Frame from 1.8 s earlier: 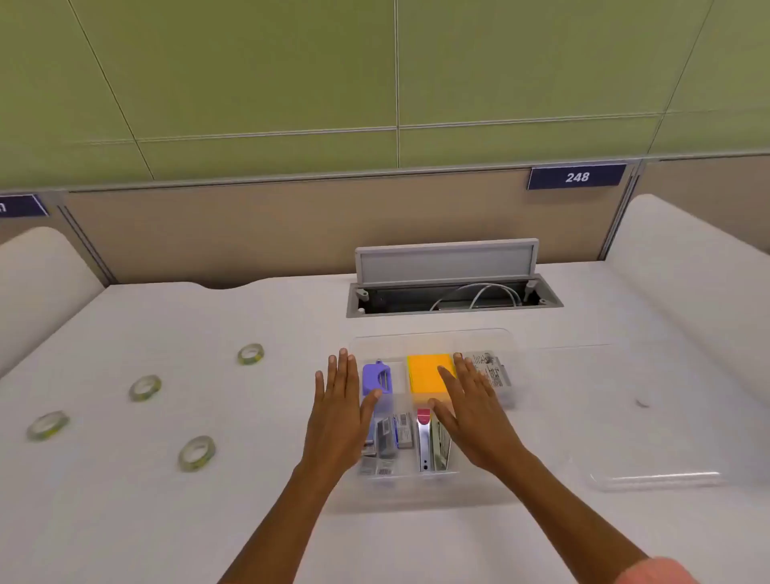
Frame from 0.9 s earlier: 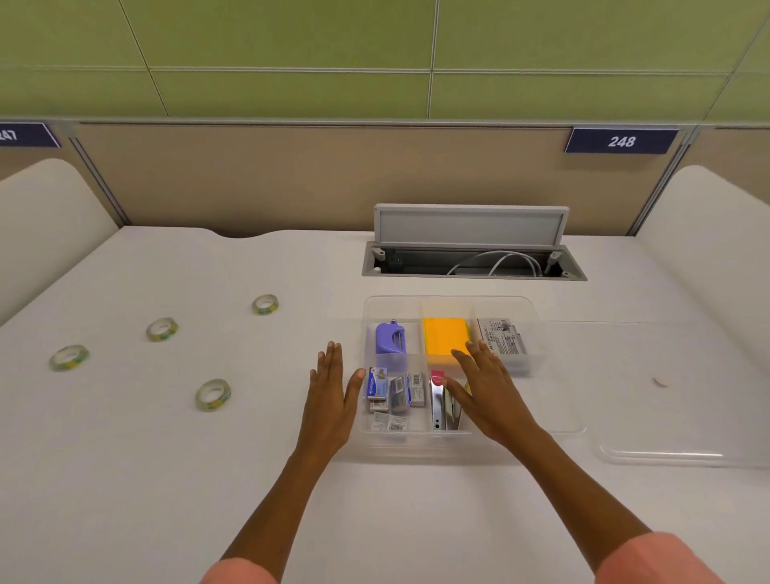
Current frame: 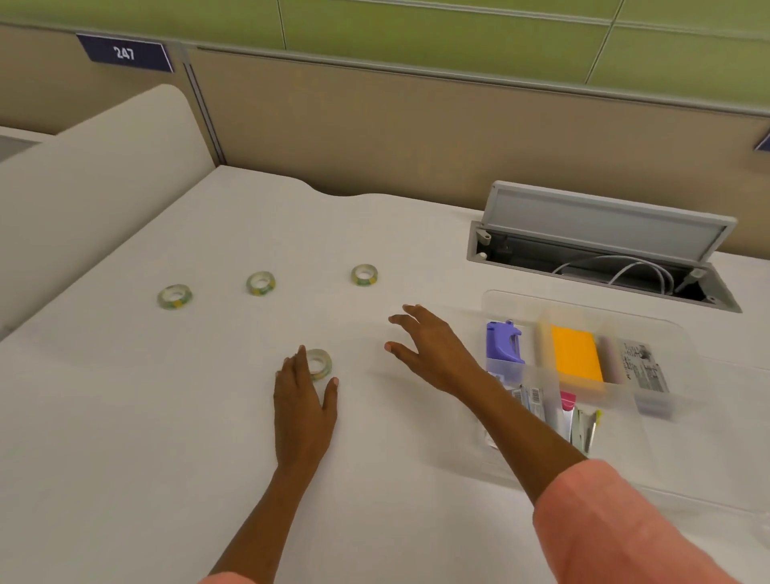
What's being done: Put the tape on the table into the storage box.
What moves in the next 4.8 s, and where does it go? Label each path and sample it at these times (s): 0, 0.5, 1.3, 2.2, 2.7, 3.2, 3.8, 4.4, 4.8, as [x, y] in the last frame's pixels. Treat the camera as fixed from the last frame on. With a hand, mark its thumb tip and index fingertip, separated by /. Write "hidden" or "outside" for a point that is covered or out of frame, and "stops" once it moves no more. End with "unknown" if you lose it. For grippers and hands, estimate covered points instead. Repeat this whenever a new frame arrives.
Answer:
clear tape roll: [316, 362] [315, 361] [311, 357] [502, 376] [645, 417] [660, 433] [668, 447] [667, 474] [666, 474]
clear tape roll: [365, 275] [365, 275] [372, 306] [590, 382] [724, 444] [678, 438] [687, 440] [688, 438] [696, 439]
left hand: [333, 379]/[300, 348] [324, 376]/[300, 350] [325, 369]/[299, 346] [528, 396]/[494, 355] [649, 442]/[632, 387] [670, 459]/[655, 414] [681, 466]/[672, 440] [671, 477]/[657, 455] [663, 468]/[643, 442]
right hand: [388, 344]/[392, 317] [374, 326]/[377, 301] [370, 319]/[379, 308] [578, 399]/[588, 361] [688, 454]/[698, 413] [676, 447]/[675, 431] [677, 437]/[669, 418] [687, 433]/[670, 419] [694, 429]/[674, 418]

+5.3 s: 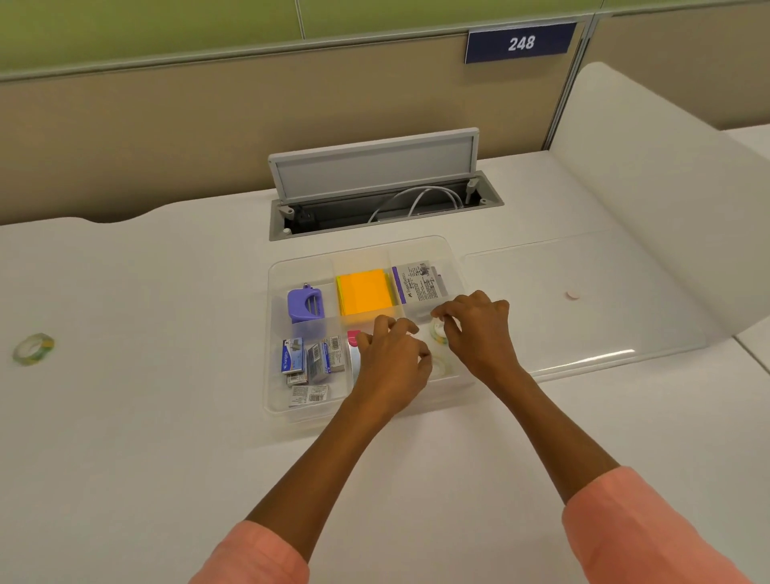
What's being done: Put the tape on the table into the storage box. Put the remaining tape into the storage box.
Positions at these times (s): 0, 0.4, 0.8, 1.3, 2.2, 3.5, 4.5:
clear tape roll: outside outside outside outside outside [375, 317] [431, 322]
clear tape roll: [34, 349] [34, 349] [34, 349] [34, 349] [66, 375] [458, 310] [456, 362]
left hand: [429, 349]/[424, 342] [302, 358]/[303, 344] [163, 389]/[163, 372] outside outside [390, 329]/[385, 317] [436, 329]/[427, 316]
right hand: [445, 318]/[435, 309] [316, 336]/[304, 334] [175, 379]/[161, 372] [69, 393]/[51, 371] [46, 399]/[39, 361] [445, 332]/[456, 289] [444, 376]/[455, 343]

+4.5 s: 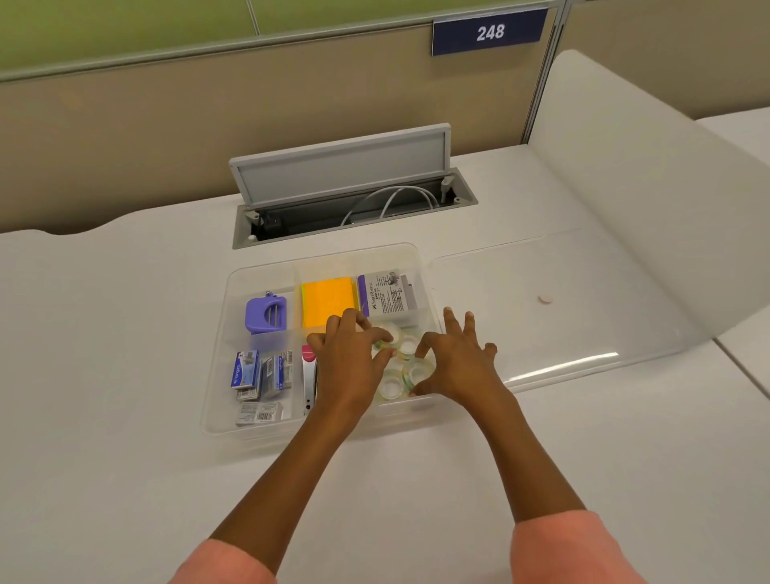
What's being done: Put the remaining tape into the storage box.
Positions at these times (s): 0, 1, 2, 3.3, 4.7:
left hand: [394, 343]/[386, 328] [381, 353]/[380, 336] [383, 347]/[381, 341] [396, 364]/[395, 353] [389, 354]/[395, 343]
right hand: [405, 391]/[419, 355] [417, 358]/[416, 337] [426, 350]/[425, 346] [413, 367]/[404, 357] [489, 385]/[477, 361]

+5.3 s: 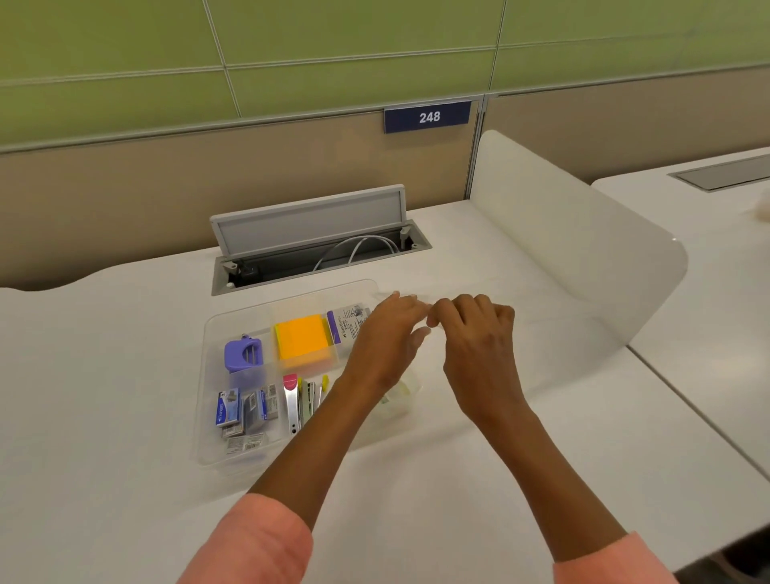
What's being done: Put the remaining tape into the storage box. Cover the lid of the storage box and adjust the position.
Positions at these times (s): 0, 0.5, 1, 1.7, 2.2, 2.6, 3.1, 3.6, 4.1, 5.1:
clear plastic box lid: [493, 318] [419, 281] [321, 222] [325, 360] [322, 360] [320, 359] [316, 358] [311, 354] [315, 357] [331, 374]
clear compartment storage box: [308, 373] [308, 373] [308, 373] [308, 373] [308, 373] [308, 373] [308, 375] [302, 376] [307, 377] [323, 382]
left hand: [427, 320]/[429, 302] [333, 260]/[333, 250] [163, 262]/[165, 254] [200, 367]/[187, 352] [206, 378]/[191, 356] [200, 388]/[193, 380] [194, 429]/[202, 454] [194, 437]/[201, 438] [205, 447]/[209, 449] [206, 318]/[212, 339]
right hand: [478, 335]/[442, 317] [446, 304]/[479, 257] [424, 303]/[467, 268] [419, 345]/[412, 349] [417, 354]/[417, 349] [408, 363]/[413, 362] [411, 376]/[417, 400] [411, 374]/[412, 385] [410, 386]/[413, 389] [377, 291]/[381, 307]

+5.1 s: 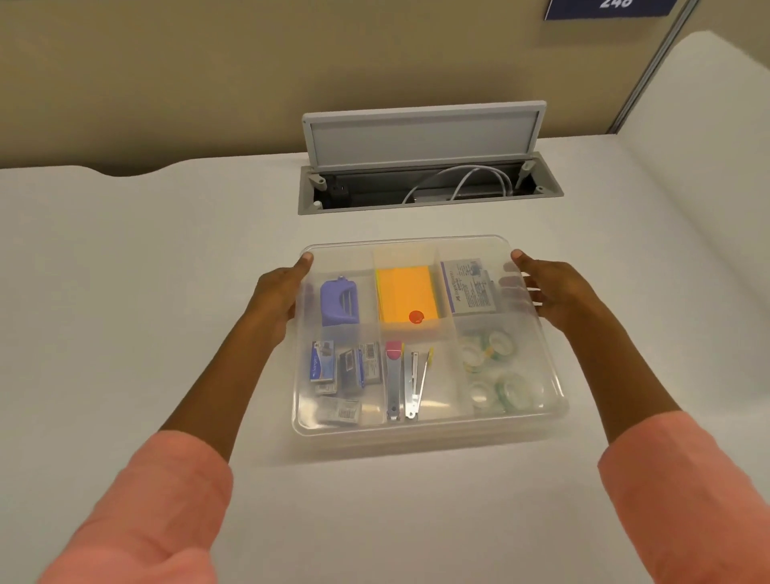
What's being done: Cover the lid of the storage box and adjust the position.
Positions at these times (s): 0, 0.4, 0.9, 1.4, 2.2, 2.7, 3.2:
left hand: [306, 251]/[305, 273] [311, 246]/[314, 253] [309, 246]/[316, 258] [311, 254]/[320, 257] [299, 281]/[308, 281] [297, 311]/[303, 310] [292, 338]/[294, 334]
right hand: [511, 251]/[505, 269] [501, 234]/[503, 252] [500, 220]/[489, 249] [509, 236]/[495, 245] [514, 277]/[499, 283] [509, 281]/[510, 290] [529, 333]/[530, 333]

